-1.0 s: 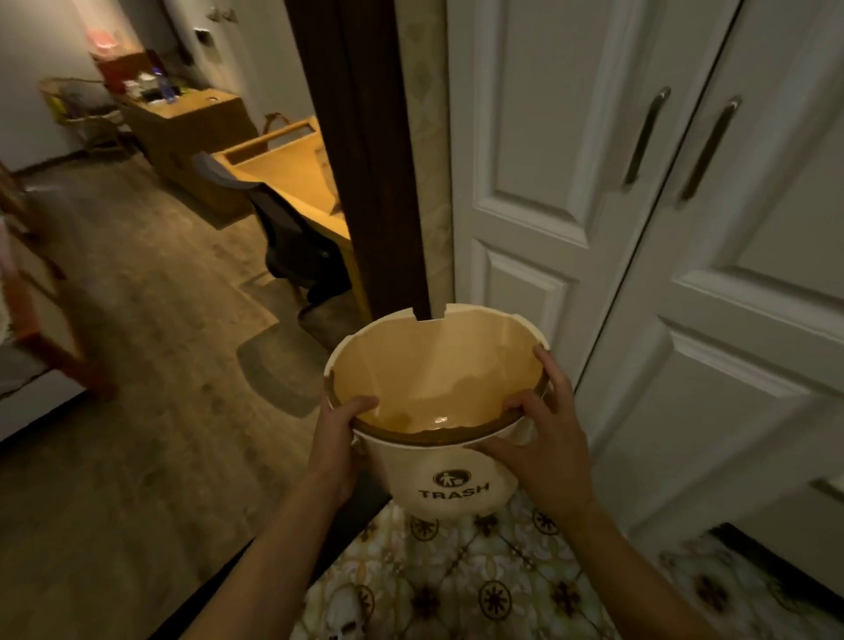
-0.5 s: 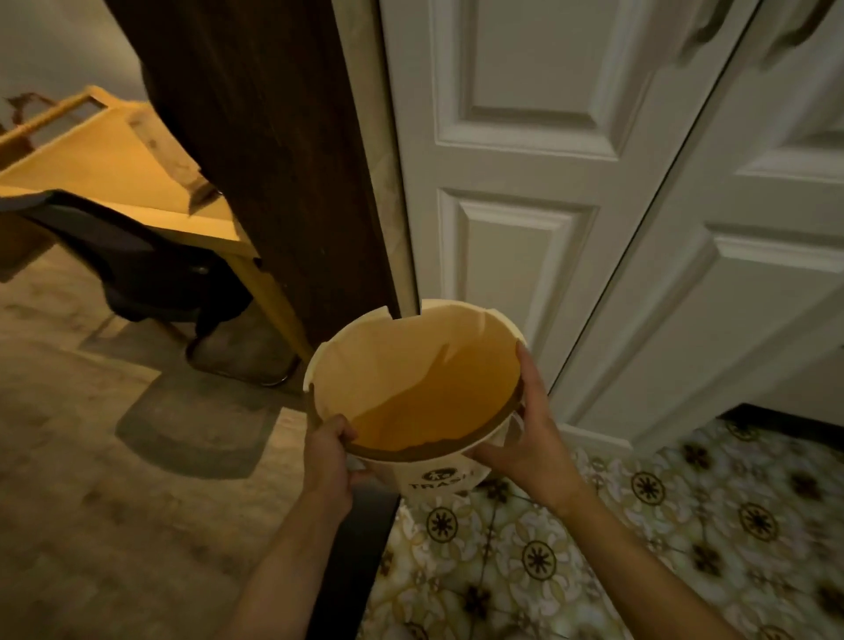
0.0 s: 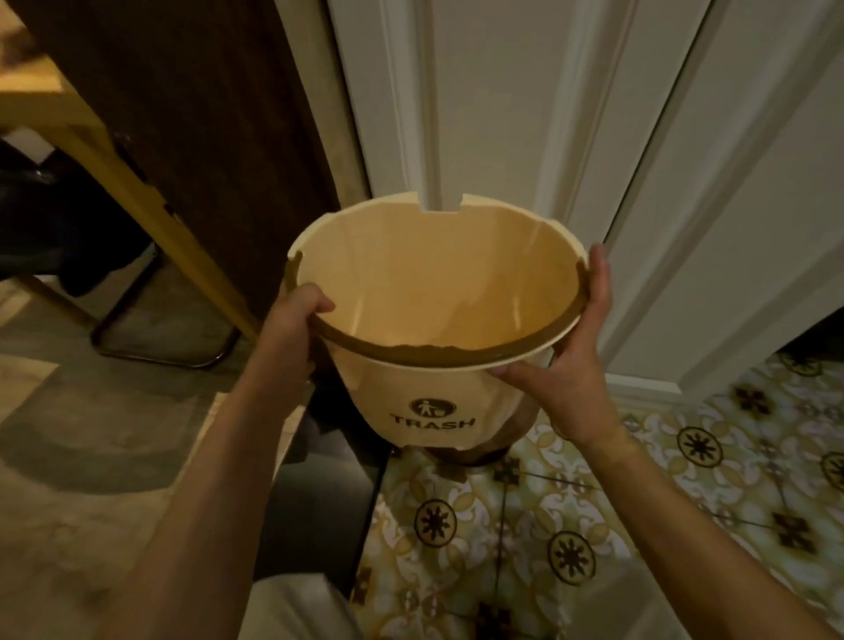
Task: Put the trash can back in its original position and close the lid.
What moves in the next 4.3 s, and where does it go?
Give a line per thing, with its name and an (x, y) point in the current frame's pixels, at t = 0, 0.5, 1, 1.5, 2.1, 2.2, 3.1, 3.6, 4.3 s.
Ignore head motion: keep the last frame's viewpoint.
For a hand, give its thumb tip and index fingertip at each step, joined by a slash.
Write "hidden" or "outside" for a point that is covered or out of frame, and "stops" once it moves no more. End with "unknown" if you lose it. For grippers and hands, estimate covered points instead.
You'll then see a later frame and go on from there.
cream trash can bucket: (437, 323) (424, 455) (374, 450) (347, 485) (388, 466) (412, 450) (471, 404) (472, 403) (464, 442)
brown trash can lid: hidden hidden (481, 429) (501, 383) (467, 326) (468, 327) (467, 323) (468, 322) (474, 373)
left hand: (332, 303)/(327, 282) (321, 393)/(323, 393) (270, 429)/(293, 392) (248, 455)/(272, 416) (317, 447)/(324, 411) (351, 434)/(350, 396) (427, 402)/(421, 372) (425, 410)/(417, 386) (382, 381)/(396, 381)
right hand: (488, 360)/(585, 249) (474, 439)/(541, 339) (499, 382)/(520, 345) (493, 420)/(497, 416) (516, 322)/(521, 308) (519, 321)/(520, 311) (519, 318)/(520, 309) (521, 316)/(522, 305) (512, 418)/(514, 388)

